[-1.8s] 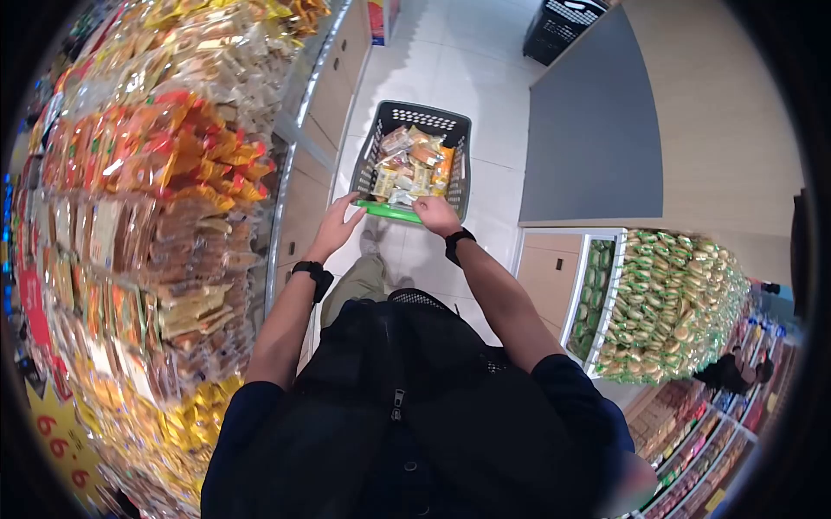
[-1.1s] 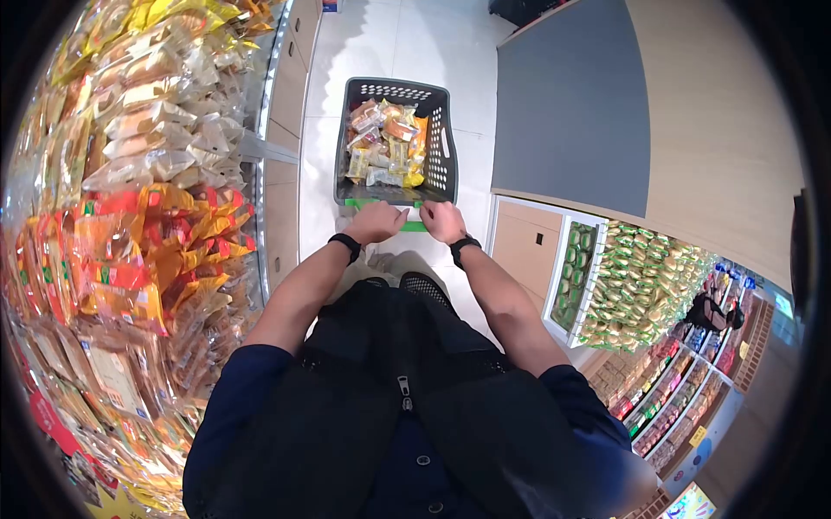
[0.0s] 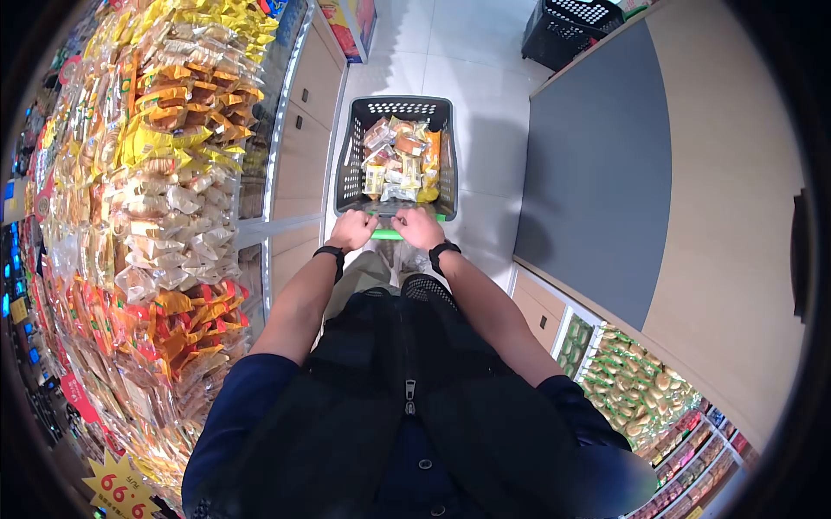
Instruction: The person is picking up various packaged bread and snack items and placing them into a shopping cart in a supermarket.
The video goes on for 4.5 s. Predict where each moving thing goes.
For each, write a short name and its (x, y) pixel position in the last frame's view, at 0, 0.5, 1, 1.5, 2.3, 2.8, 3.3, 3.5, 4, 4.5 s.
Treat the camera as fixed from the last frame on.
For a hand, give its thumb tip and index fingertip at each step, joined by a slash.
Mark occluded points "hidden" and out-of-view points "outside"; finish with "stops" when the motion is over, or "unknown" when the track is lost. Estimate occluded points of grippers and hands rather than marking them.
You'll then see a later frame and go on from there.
black shopping basket cart with green handle: (397, 160) (376, 133) (376, 123) (381, 112) (373, 102) (373, 106) (377, 110) (377, 110) (375, 104) (381, 100)
left hand: (376, 213)/(367, 228) (372, 190)/(364, 205) (371, 180)/(364, 194) (371, 182)/(366, 194) (363, 176)/(357, 181) (360, 172)/(353, 176) (362, 174)/(355, 176) (361, 171)/(354, 175) (363, 172)/(355, 177) (370, 174)/(364, 186)
right hand: (395, 218)/(398, 218) (390, 194)/(395, 196) (388, 189)/(389, 193) (370, 174)/(370, 182) (397, 118)/(397, 106) (398, 128)/(404, 115) (386, 102)/(391, 92) (386, 107)/(389, 96) (396, 110)/(396, 100) (386, 101)/(395, 97)

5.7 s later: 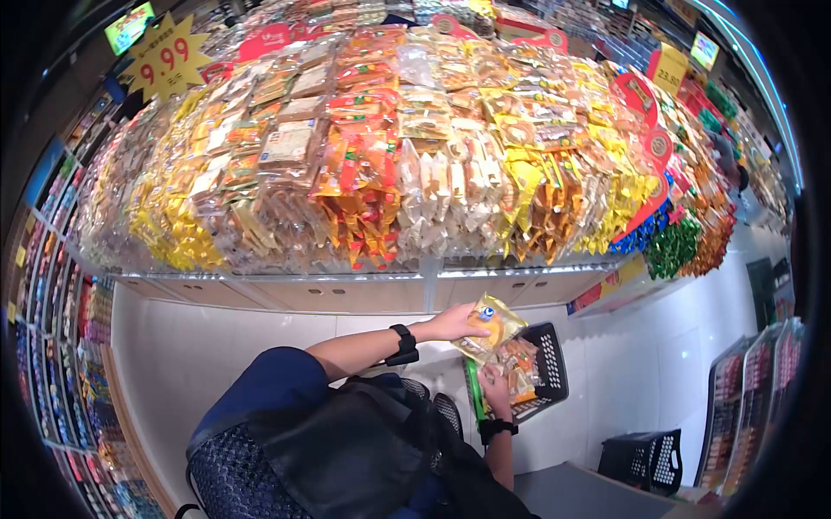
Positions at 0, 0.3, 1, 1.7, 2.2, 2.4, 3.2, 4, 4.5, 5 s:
black shopping basket cart with green handle: (522, 371) (502, 376) (417, 371) (375, 412) (341, 414) (320, 413) (249, 381) (241, 378) (249, 376) (223, 359)
yellow packet with round bread: (490, 328) (428, 312) (292, 290) (284, 391) (224, 357) (193, 334) (139, 261) (124, 255) (95, 208) (122, 152)
left hand: (489, 332)/(488, 312) (428, 313)/(426, 295) (287, 287)/(297, 278) (278, 389)/(290, 374) (220, 359)/(228, 341) (190, 333)/(197, 316) (135, 251)/(143, 252) (118, 244)/(126, 242) (91, 208)/(92, 202) (113, 142)/(121, 145)
right hand: (480, 369)/(486, 360) (464, 371)/(468, 375) (393, 383)/(411, 387) (325, 407)/(344, 407) (307, 410)/(324, 411) (294, 408)/(311, 412) (241, 374)/(250, 383) (223, 372)/(234, 380) (236, 372)/(243, 379) (217, 353)/(226, 364)

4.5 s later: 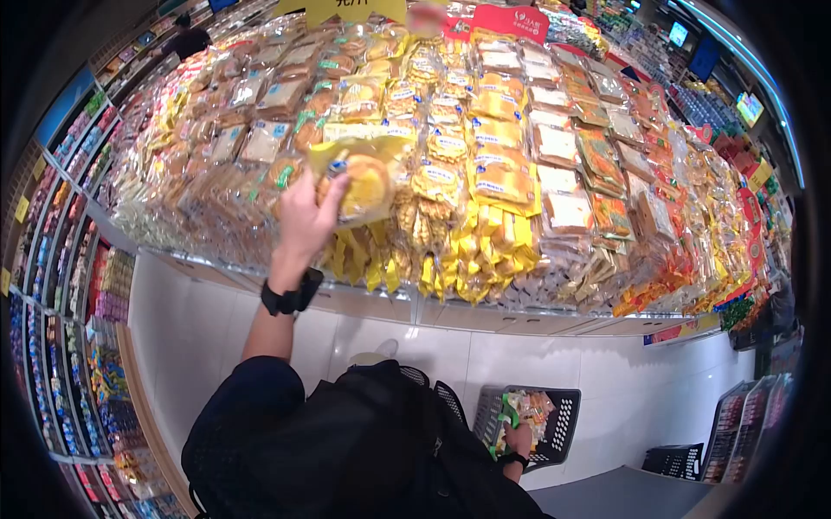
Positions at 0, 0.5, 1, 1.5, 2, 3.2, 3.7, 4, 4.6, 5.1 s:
black shopping basket cart with green handle: (530, 423) (510, 413) (515, 412) (520, 413) (523, 416) (561, 429) (598, 415) (616, 404) (638, 411) (657, 404)
yellow packet with round bread: (361, 180) (345, 74) (354, 98) (355, 98) (362, 93) hidden hidden hidden hidden hidden
left hand: (346, 177)/(334, 157) (334, 46)/(340, 60) (349, 90)/(344, 77) (349, 74)/(351, 57) (366, 77)/(372, 70) (540, 431)/(529, 426) (572, 426)/(562, 420) (597, 419)/(586, 415) (622, 419)/(611, 413) (642, 410)/(635, 408)
right hand: (505, 422)/(511, 427) (499, 408)/(508, 418) (502, 409)/(512, 418) (506, 409)/(517, 414) (509, 411)/(521, 417) (547, 457)/(527, 451) (577, 444)/(564, 446) (599, 435)/(588, 438) (622, 432)/(613, 435) (644, 421)/(636, 423)

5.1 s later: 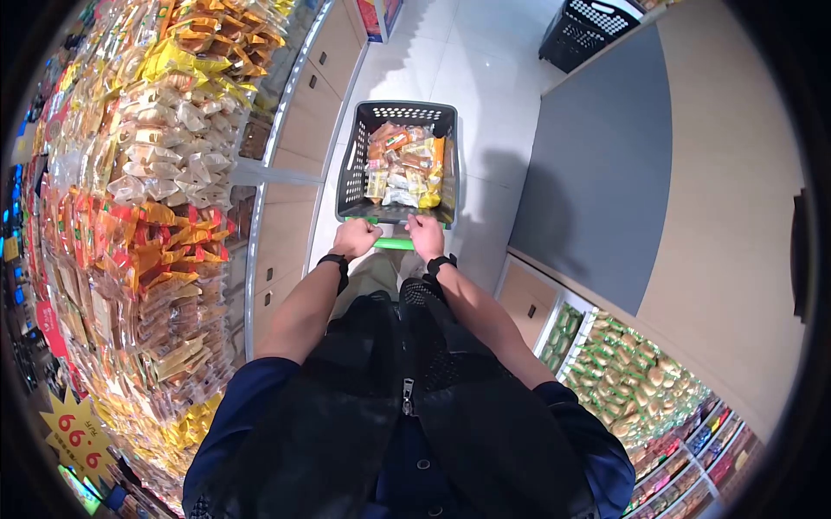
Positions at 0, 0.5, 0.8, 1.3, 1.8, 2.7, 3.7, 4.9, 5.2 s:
black shopping basket cart with green handle: (400, 163) (401, 130) (402, 116) (405, 96) (405, 88) (402, 83) (396, 84) (410, 87) (410, 87)
long orange bread packet: (438, 156) (438, 156) (438, 156) (438, 156) (438, 156) (438, 156) (433, 99) (364, 35) (307, 45)
left hand: (378, 227)/(371, 236) (375, 171)/(368, 181) (378, 143)/(372, 154) (392, 105)/(384, 119) (387, 85)/(385, 101) (380, 76)/(371, 88) (373, 78)/(363, 78) (330, 19)/(353, 34) (265, 39)/(292, 32)
right hand: (410, 212)/(409, 224) (408, 160)/(407, 170) (411, 130)/(410, 141) (424, 96)/(421, 105) (423, 80)/(422, 89) (417, 52)/(419, 59) (417, 65)/(418, 62) (384, 5)/(384, 4) (327, 20)/(321, 27)

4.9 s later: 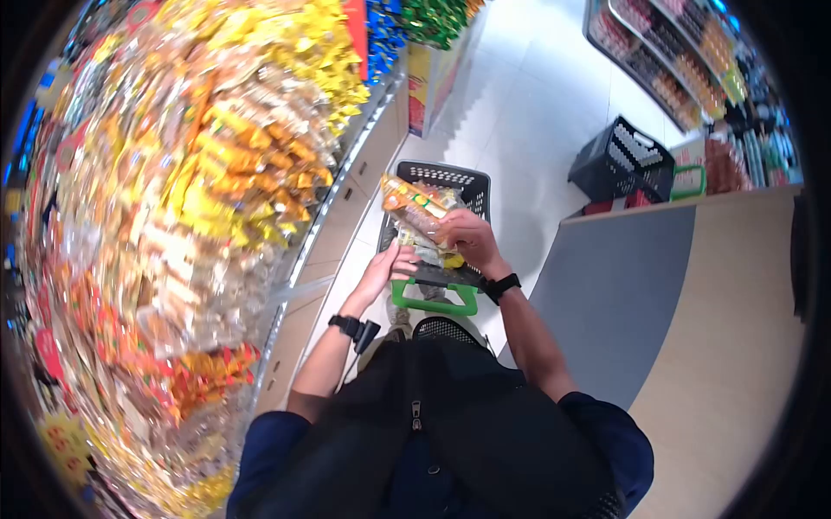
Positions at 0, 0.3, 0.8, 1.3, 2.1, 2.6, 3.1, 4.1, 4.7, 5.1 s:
black shopping basket cart with green handle: (439, 227) (439, 227) (439, 227) (439, 227) (439, 227) (439, 227) (442, 227) (431, 268) (424, 291) (428, 294)
long orange bread packet: (417, 211) (377, 227) (350, 237) (388, 238) (397, 247) (334, 262) (261, 333) (275, 382) (312, 444) (297, 443)
left hand: (394, 235)/(413, 249) (328, 274)/(355, 262) (306, 323)/(302, 299) (397, 313)/(369, 276) (388, 299)/(383, 284) (282, 371)/(288, 354) (206, 466)/(202, 449) (240, 507)/(235, 494) outside outside
right hand: (453, 236)/(454, 240) (402, 298)/(396, 311) (385, 326)/(368, 332) (425, 292)/(411, 269) (454, 317)/(426, 282) (442, 276)/(438, 286) (417, 334)/(426, 321) (399, 391)/(412, 376) (399, 415)/(407, 405) (408, 422)/(415, 411)

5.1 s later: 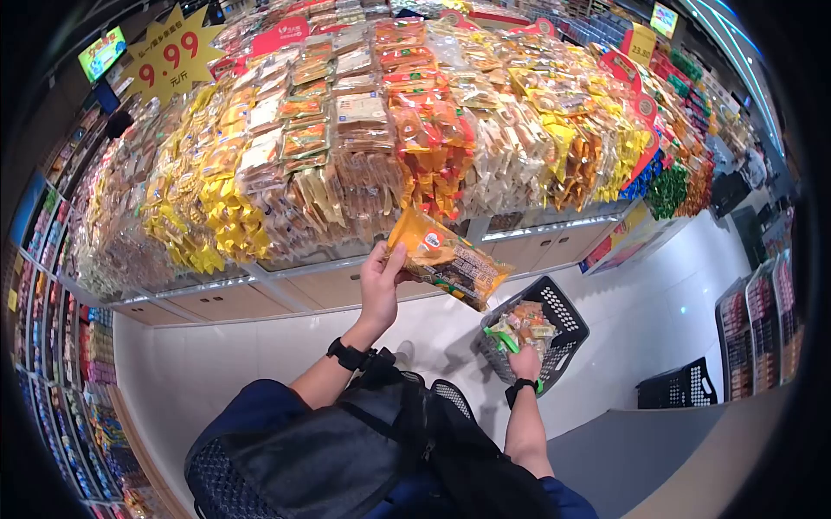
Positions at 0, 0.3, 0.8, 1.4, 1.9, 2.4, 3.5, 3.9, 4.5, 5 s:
black shopping basket cart with green handle: (532, 332) (529, 319) (533, 309) (576, 296) (602, 285) (614, 277) (621, 277) (621, 280) stops
long orange bread packet: (447, 259) (429, 178) (481, 151) (572, 133) (583, 107) (587, 103) (598, 108) (602, 109) stops
left hand: (400, 240)/(410, 239) (387, 169)/(394, 166) (455, 144)/(457, 140) (554, 124)/(553, 124) (573, 105)/(562, 102) (581, 103)/(567, 93) (598, 114)/(596, 99) (603, 119)/(604, 103) (615, 137)/(615, 113) (616, 207)/(615, 205)
right hand: (512, 350)/(520, 350) (505, 337)/(515, 340) (514, 324)/(524, 332) (567, 292)/(569, 297) (597, 270)/(598, 275) (610, 259)/(613, 262) (618, 257)/(620, 261) (617, 260)/(620, 262) (618, 260)/(620, 263) (624, 273)/(626, 279)

